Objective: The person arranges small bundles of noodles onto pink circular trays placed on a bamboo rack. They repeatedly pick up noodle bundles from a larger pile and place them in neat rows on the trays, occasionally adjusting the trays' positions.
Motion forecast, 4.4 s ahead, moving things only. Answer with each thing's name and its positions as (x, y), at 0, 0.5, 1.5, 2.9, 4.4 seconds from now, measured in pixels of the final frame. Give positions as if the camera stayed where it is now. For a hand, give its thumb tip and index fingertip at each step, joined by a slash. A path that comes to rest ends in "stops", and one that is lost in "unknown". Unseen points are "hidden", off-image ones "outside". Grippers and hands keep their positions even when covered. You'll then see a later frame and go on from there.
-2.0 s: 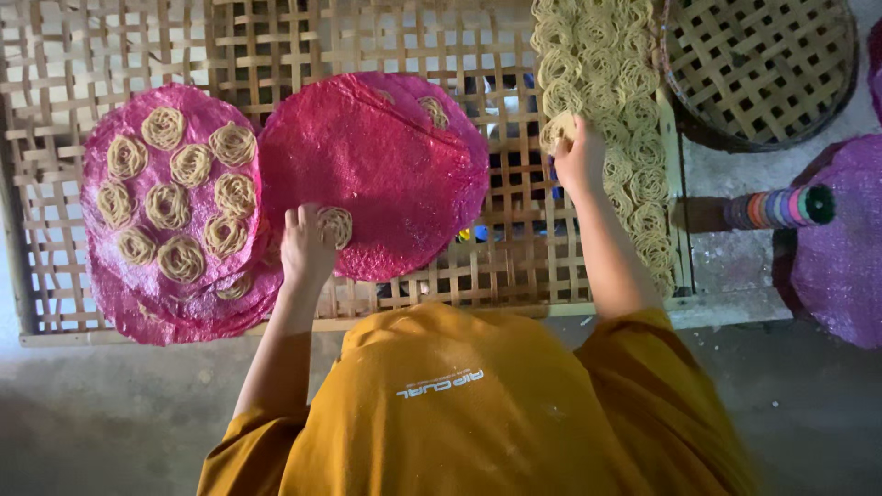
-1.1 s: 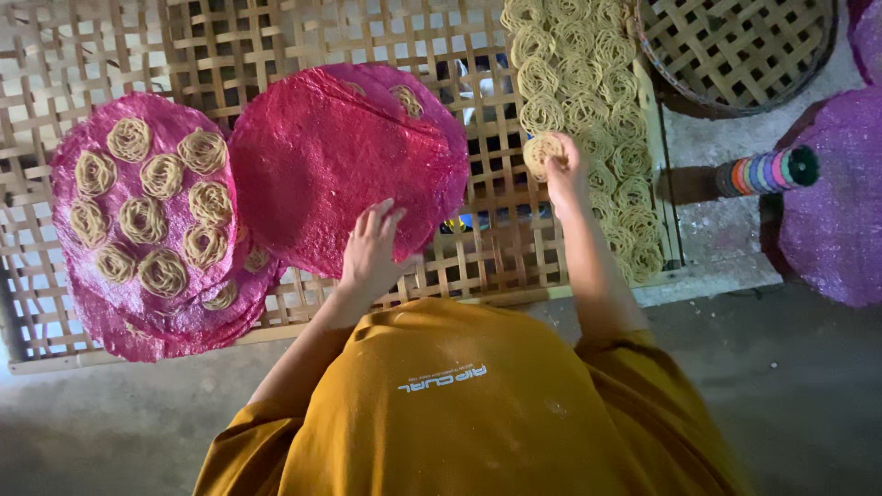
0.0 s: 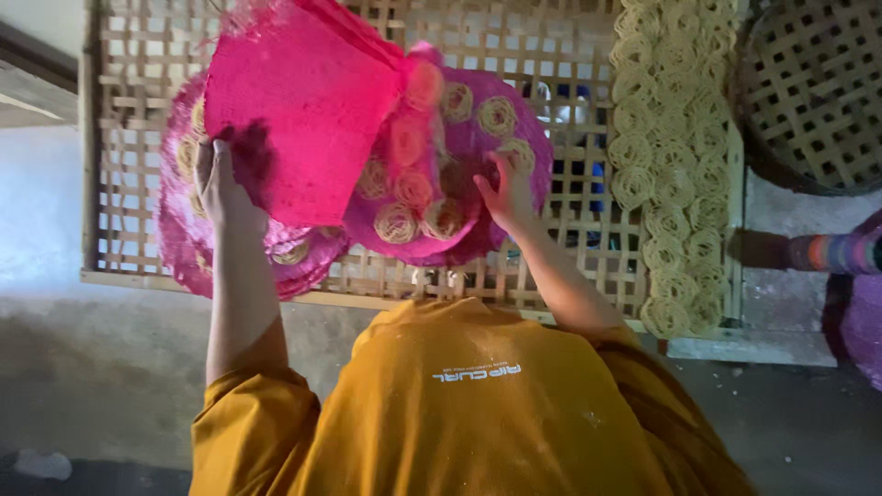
red-pink round sheet: (300, 110) (226, 146) (244, 175) stops
magenta round sheet: (400, 172) (411, 159) (437, 192) stops
coiled noodle bundle: hidden hidden (489, 220) (556, 286) (624, 285)
coiled noodle bundle: (405, 141) (405, 141) (405, 141) (405, 141) (627, 315)
coiled noodle bundle: (441, 218) (441, 218) (441, 218) (441, 218) (454, 282)
left hand: (214, 138)/(202, 131) (139, 195)/(136, 188) (459, 180)/(462, 150) (519, 252)/(520, 243) (439, 270)/(443, 252)
right hand: (481, 179)/(489, 157) (471, 154)/(478, 141) (514, 238)/(518, 223) (569, 277)/(565, 263) (622, 316)/(647, 300)

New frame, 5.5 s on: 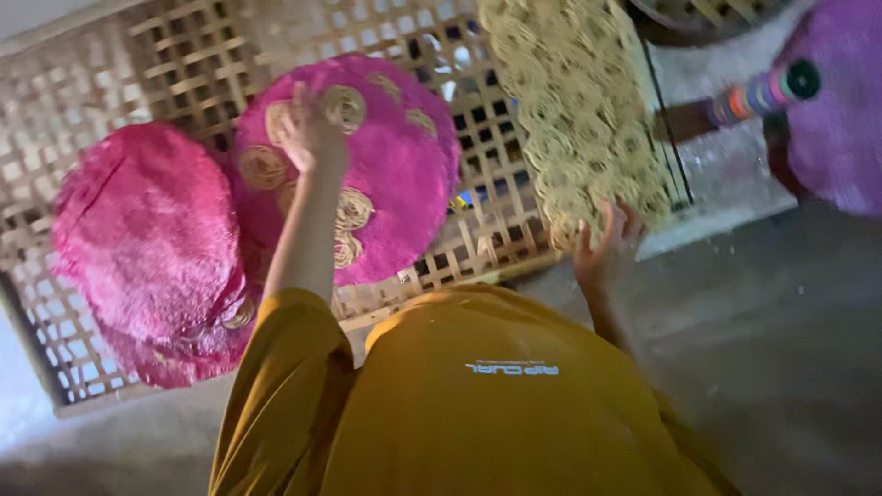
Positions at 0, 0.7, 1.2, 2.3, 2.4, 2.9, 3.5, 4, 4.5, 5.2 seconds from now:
coiled noodle bundle: (342, 109) (422, 35) outside outside stops
coiled noodle bundle: (283, 121) (283, 121) (298, 119) outside outside outside stops
coiled noodle bundle: (262, 167) (262, 167) (262, 167) (262, 167) (262, 167) (266, 135) (355, 76) (359, 77) outside outside
coiled noodle bundle: (342, 248) (342, 248) (342, 248) (342, 248) (342, 248) (342, 248) (342, 248) (309, 237) (306, 232) (431, 76)
left hand: (330, 111)/(304, 76) (360, 102)/(343, 80) (290, 130)/(250, 119) (282, 182)/(246, 181) (283, 184)/(250, 186) (273, 137)/(250, 128) (346, 159)/(314, 130) (335, 198)/(329, 193) (345, 202)/(329, 186) (342, 159)/(310, 143)
right hand: (583, 226)/(602, 206) (427, 34)/(432, 27) outside outside outside (351, 64)/(342, 51) (406, 27)/(400, 22) (367, 78)/(362, 61) outside (443, 71)/(433, 69)

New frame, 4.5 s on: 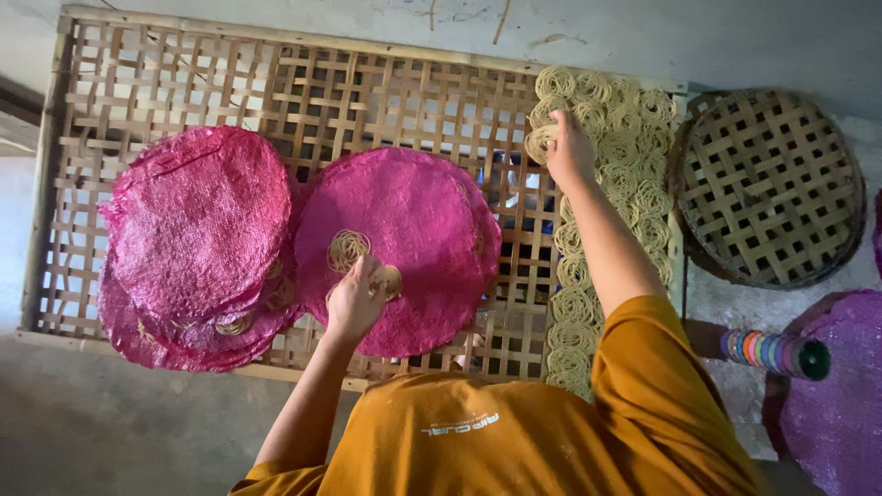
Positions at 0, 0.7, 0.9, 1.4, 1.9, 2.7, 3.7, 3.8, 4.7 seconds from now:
magenta round sheet: (394, 252) (394, 252) (394, 252) (419, 228) (418, 225) (394, 227) (394, 228) (391, 228) (201, 221)
coiled noodle bundle: (335, 298) (504, 225) (550, 182) (538, 178) (544, 180) hidden hidden hidden hidden
coiled noodle bundle: (349, 251) (349, 251) (349, 251) (349, 251) (436, 253) (546, 202) (542, 198) hidden hidden
coiled noodle bundle: (384, 282) (384, 282) (384, 282) (384, 282) (384, 282) (396, 282) (539, 228) (538, 225) (542, 241)
left hand: (380, 283)/(374, 265) (397, 252)/(378, 228) (369, 261)/(340, 234) (349, 251)/(338, 245) (374, 255)/(370, 232) (385, 279)/(375, 269) (328, 259)/(297, 237) (321, 252)/(301, 231) (174, 211)/(144, 197)
right hand: (553, 140)/(555, 112) (514, 220)/(506, 214) (552, 172)/(552, 161) (540, 172)/(551, 145) (443, 234)/(433, 237) (551, 198)/(566, 180) (541, 229)/(553, 206) (543, 229)/(557, 206) (455, 251)/(468, 234)

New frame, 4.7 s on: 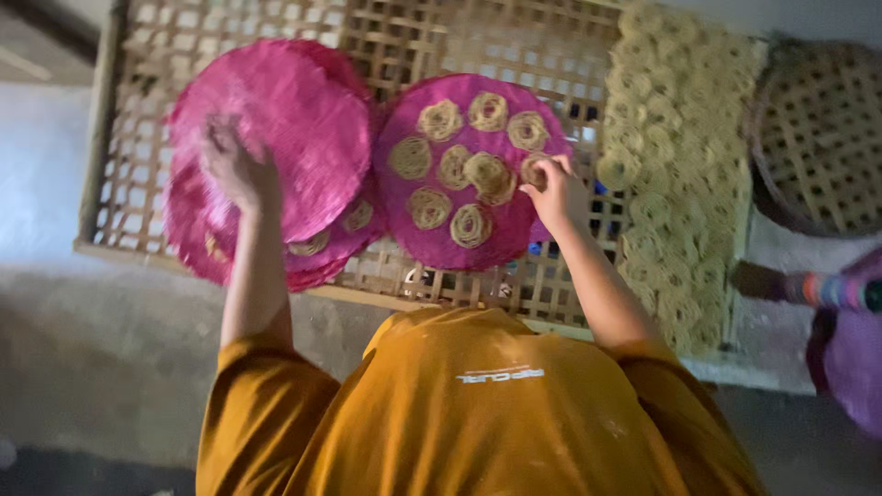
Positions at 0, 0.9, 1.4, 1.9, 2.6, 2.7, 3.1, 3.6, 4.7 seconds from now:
magenta round sheet: (276, 138) (257, 155) stops
coiled noodle bundle: (537, 171) (604, 217) stops
coiled noodle bundle: hidden (470, 179) (518, 245) (590, 251) stops
coiled noodle bundle: (493, 182) (493, 182) (493, 182) (491, 200) (575, 289) (593, 289) (607, 290) (610, 293) (646, 319)
coiled noodle bundle: (471, 225) (471, 225) (471, 225) (471, 225) (471, 225) (471, 225) (471, 225) (470, 250) (596, 313)
coiled noodle bundle: (456, 167) (456, 167) (456, 167) (456, 167) (456, 167) (456, 167) (456, 167) (456, 167) (478, 219)
left hand: (248, 125)/(221, 106) (476, 185)/(475, 174) (512, 241)/(512, 223) (474, 191)/(468, 177) (493, 250)/(493, 220) (462, 244)/(468, 211) (459, 238)/(456, 217) (469, 249)/(463, 246) (479, 218)/(480, 216)
right hand: (523, 187)/(538, 170) (612, 213)/(620, 204) (532, 245)/(523, 239) (595, 253)/(610, 242) (569, 288)/(568, 275) (576, 289)/(582, 280) (592, 287)/(602, 279) (575, 289)/(597, 278) (540, 294)/(536, 278)

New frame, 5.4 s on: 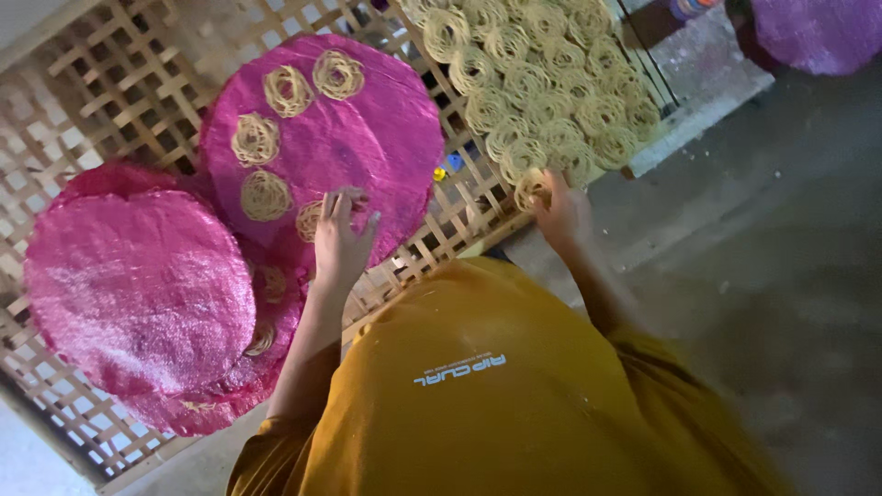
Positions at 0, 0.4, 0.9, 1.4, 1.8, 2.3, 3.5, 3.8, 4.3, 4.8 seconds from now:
coiled noodle bundle: (338, 74) (338, 74) (295, 39) (314, 24) outside outside outside stops
coiled noodle bundle: (288, 91) (288, 91) (288, 91) (288, 91) (295, 87) (289, 79) outside stops
coiled noodle bundle: (256, 139) (256, 139) (256, 139) (256, 139) (256, 139) (256, 139) (304, 65) outside outside outside
coiled noodle bundle: (265, 196) (265, 196) (265, 196) (265, 196) (265, 196) (265, 196) (265, 196) (264, 187) (262, 172) (339, 28)
coiled noodle bundle: (314, 220) (314, 220) (314, 220) (314, 220) (314, 220) (314, 220) (314, 220) (314, 220) (314, 220) (324, 206)
left hand: (375, 214)/(363, 198) (285, 180)/(265, 162) (256, 102)/(231, 77) (262, 53)/(243, 67) (285, 76)/(246, 59) (272, 60)/(243, 45) (298, 61)/(288, 58) (253, 136)/(217, 116) (249, 174)/(234, 170) (322, 149)/(290, 139)
right hand: (538, 194)/(551, 168) (391, 115)/(385, 92) (307, 56)/(301, 44) (310, 12)/(312, 14) outside outside (294, 17)/(297, 53) outside outside (344, 27)/(333, 22)

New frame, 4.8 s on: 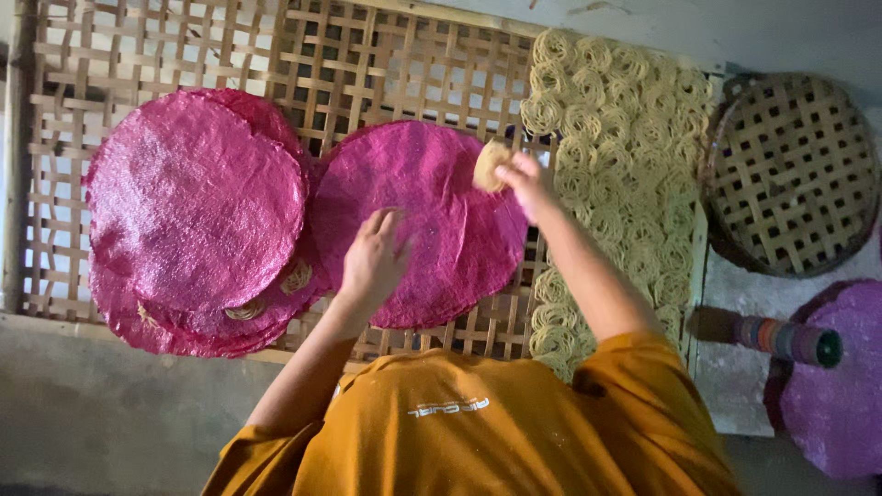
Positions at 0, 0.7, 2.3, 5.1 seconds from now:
coiled noodle bundle: (492, 165) (541, 148) hidden hidden
left hand: (411, 237)/(395, 212) (411, 268)/(410, 264) (255, 178)/(281, 183) (374, 232)/(372, 208)
right hand: (495, 167)/(491, 156) (447, 251)/(439, 256) (484, 221)/(523, 194) unknown

